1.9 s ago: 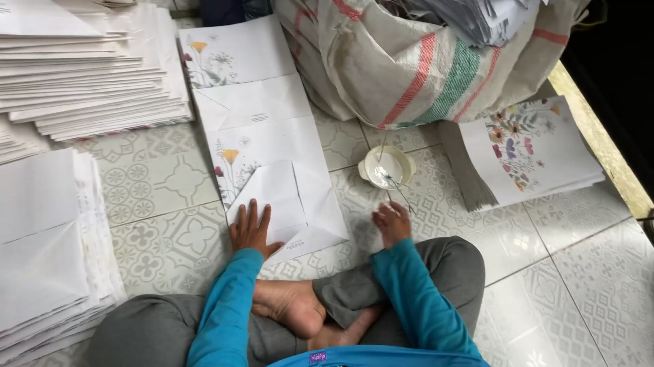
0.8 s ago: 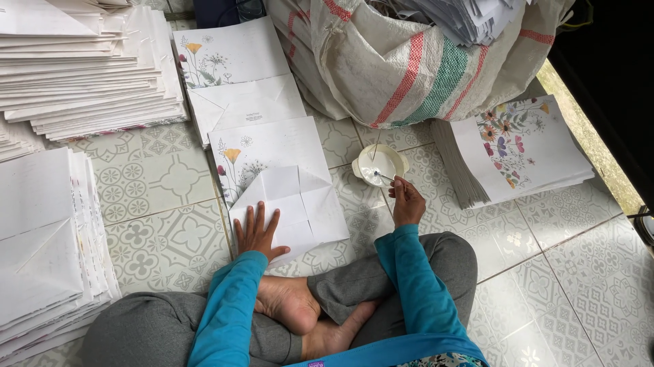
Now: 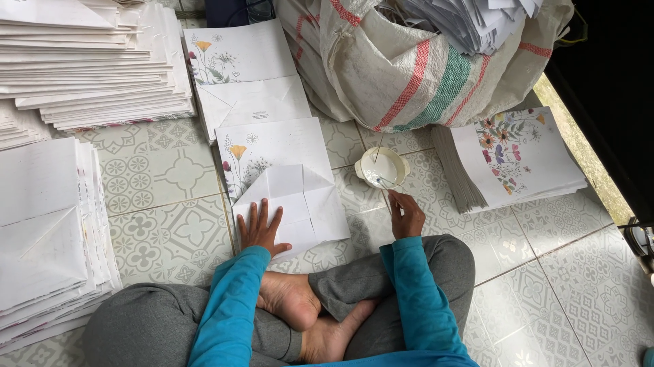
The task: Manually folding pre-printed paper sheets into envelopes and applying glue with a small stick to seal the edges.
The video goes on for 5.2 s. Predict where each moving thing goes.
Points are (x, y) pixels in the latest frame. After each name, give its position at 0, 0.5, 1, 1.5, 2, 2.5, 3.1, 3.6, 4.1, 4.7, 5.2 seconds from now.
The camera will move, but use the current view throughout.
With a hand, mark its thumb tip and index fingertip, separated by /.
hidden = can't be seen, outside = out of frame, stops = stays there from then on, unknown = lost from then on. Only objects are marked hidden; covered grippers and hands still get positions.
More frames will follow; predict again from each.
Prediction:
small glue stick with blue tip: (389, 192) (349, 192) (261, 190) (256, 204) (268, 177) (250, 198) (252, 208) (269, 177) (265, 185) (323, 162) (321, 167)
left hand: (290, 244)/(279, 208) (296, 231)/(282, 211) (294, 230)/(281, 204) (290, 230)/(280, 207) (292, 229)/(279, 203) (293, 229)/(284, 210) (295, 226)/(284, 205) (292, 229)/(281, 203) (294, 231)/(282, 204) stops
right hand: (392, 196)/(390, 190) (361, 197)/(359, 193) (267, 193)/(264, 189) (260, 205)/(259, 199) (275, 181)/(270, 176) (259, 202)/(255, 198) (263, 203)/(256, 199) (275, 181)/(268, 176) (272, 188)/(265, 184) (331, 163)/(329, 160) (325, 166)/(325, 167)

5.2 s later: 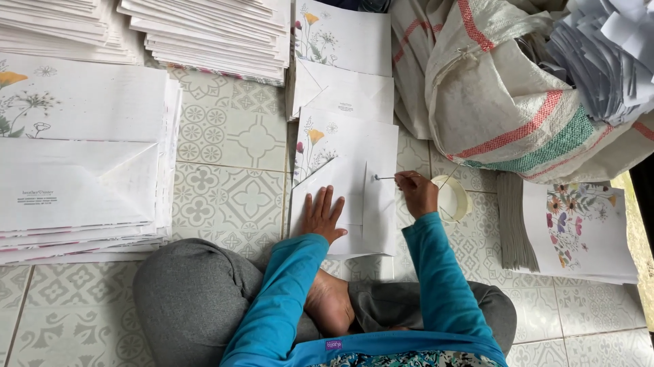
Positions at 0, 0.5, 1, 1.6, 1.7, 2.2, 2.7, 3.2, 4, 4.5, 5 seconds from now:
small glue stick with blue tip: (393, 177) (401, 191) (384, 163) (391, 176) (384, 164) (394, 179) (395, 183) (433, 211) (465, 217) (457, 223) (456, 224)
left hand: (347, 230)/(341, 199) (346, 231)/(341, 199) (345, 230)/(340, 199) (347, 231)/(342, 199) (346, 231)/(342, 200) (347, 232)/(342, 200) (347, 231)/(342, 200) (355, 239)/(343, 208) (349, 244)/(349, 207) stops
right hand: (398, 179)/(397, 179) (407, 188)/(405, 189) (386, 161)/(384, 162) (392, 174)/(390, 175) (385, 163)/(383, 165) (393, 178)/(391, 179) (395, 181)/(393, 183) (441, 213)/(435, 217) (469, 219)/(468, 214) (464, 226)/(462, 223) (463, 227)/(458, 226)

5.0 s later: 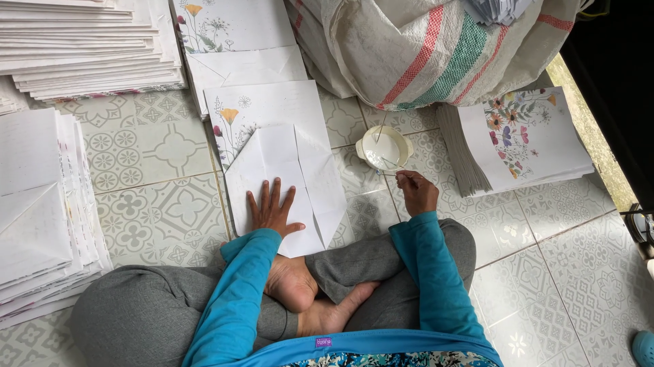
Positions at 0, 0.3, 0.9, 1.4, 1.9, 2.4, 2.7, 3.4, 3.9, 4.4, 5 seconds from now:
small glue stick with blue tip: (395, 174) (370, 192) (350, 209) (340, 226) (357, 204) (349, 210) (340, 229) (339, 221) (311, 235) (312, 241) (307, 242)
right hand: (402, 175)/(399, 175) (379, 189)/(379, 200) (350, 205)/(354, 212) (341, 222)/(346, 227) (359, 203)/(358, 202) (352, 208)/(352, 207) (339, 227)/(343, 232) (346, 217)/(349, 225) (321, 233)/(322, 235) (319, 239)/(314, 237) (317, 242)/(309, 242)

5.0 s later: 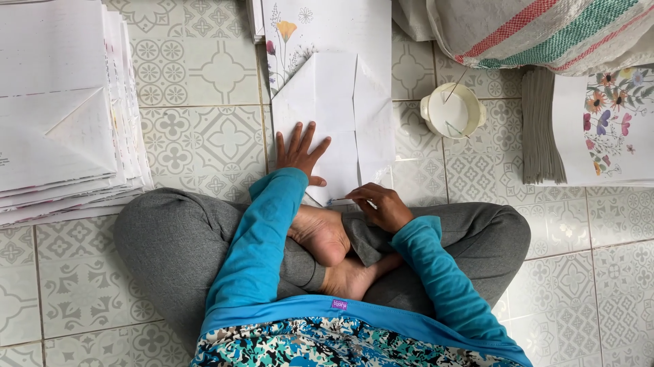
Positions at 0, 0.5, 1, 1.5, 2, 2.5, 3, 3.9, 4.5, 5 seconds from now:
small glue stick with blue tip: (347, 198) (369, 194) (371, 197) (360, 201) (343, 182) (301, 184) (307, 196) (311, 200) (316, 187) (310, 178)
left hand: (326, 181)/(328, 137) (325, 181)/(328, 138) (326, 181)/(329, 138) (325, 181)/(328, 137) (306, 163)/(315, 134) (290, 167)/(307, 139) (290, 168)/(306, 139) (289, 161)/(309, 139) stops
right hand: (358, 199)/(350, 198) (376, 196)/(369, 193) (383, 200)/(374, 198) (370, 205)/(360, 204) (360, 194)/(352, 188) (316, 191)/(306, 188) (323, 201)/(314, 201) (327, 205)/(318, 206) (332, 186)/(328, 186) (325, 181)/(319, 176)

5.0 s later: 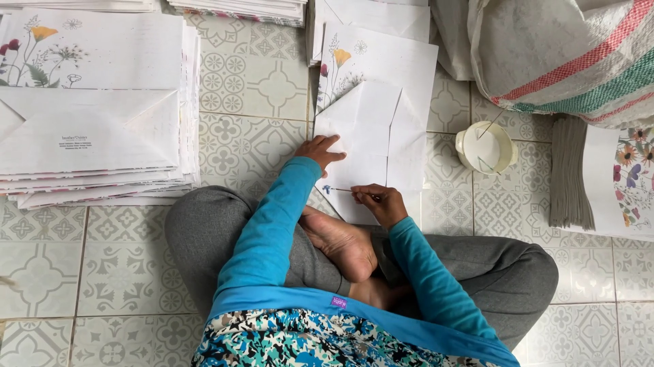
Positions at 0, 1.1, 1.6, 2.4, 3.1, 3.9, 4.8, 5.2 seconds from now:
small glue stick with blue tip: (345, 191) (357, 212) (359, 212) (484, 168) (476, 180) stops
left hand: (324, 174)/(343, 156) (325, 173)/(345, 154) (326, 172)/(345, 153) (331, 161)/(339, 150) (322, 145)/(320, 109) (331, 143)/(336, 131) (343, 151)/(344, 128) (344, 153)/(342, 131)
right hand: (360, 195)/(355, 189) (376, 217)/(368, 211) (378, 217)/(369, 211) (496, 183)/(492, 174) (410, 150)/(427, 104) (367, 155)/(355, 136) (402, 170)/(399, 136) (385, 199)/(407, 153)

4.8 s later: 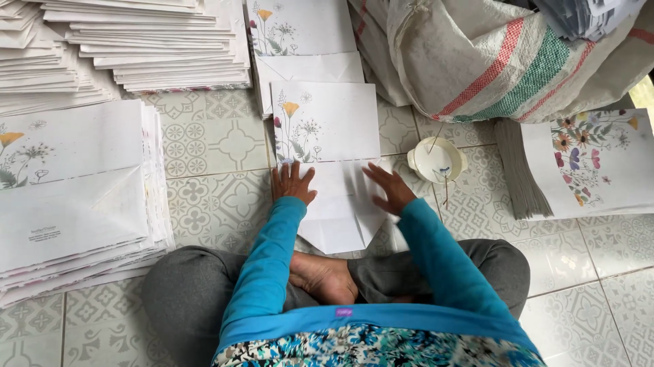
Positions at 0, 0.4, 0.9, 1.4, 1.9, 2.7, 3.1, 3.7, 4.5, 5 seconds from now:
white floral paper envelope: (328, 166) (326, 163) (335, 153) (337, 152) (335, 153) (341, 174) (336, 125) (309, 39) (314, 51) (314, 51)
small glue stick with blue tip: (447, 189) (447, 189) (447, 189) (447, 189) (447, 189) (447, 189) (447, 189) (447, 189) (447, 189) (434, 181)
left hand: (316, 190)/(312, 169) (316, 192)/(310, 172) (306, 203)/(316, 172) (301, 216)/(311, 197) (294, 234)/(285, 224) (296, 213)/(279, 205) (282, 183)/(271, 164) (275, 120)/(262, 97) (300, 227)/(301, 204) (308, 258)/(309, 239)
right hand: (373, 196)/(362, 166) (362, 228)/(371, 181) (324, 211)/(327, 182) (317, 208)/(319, 183) (314, 208)/(317, 182) (377, 205)/(401, 191) (392, 166)/(400, 146) (356, 111)/(363, 81) (435, 197)/(433, 186) (439, 192)/(443, 182)

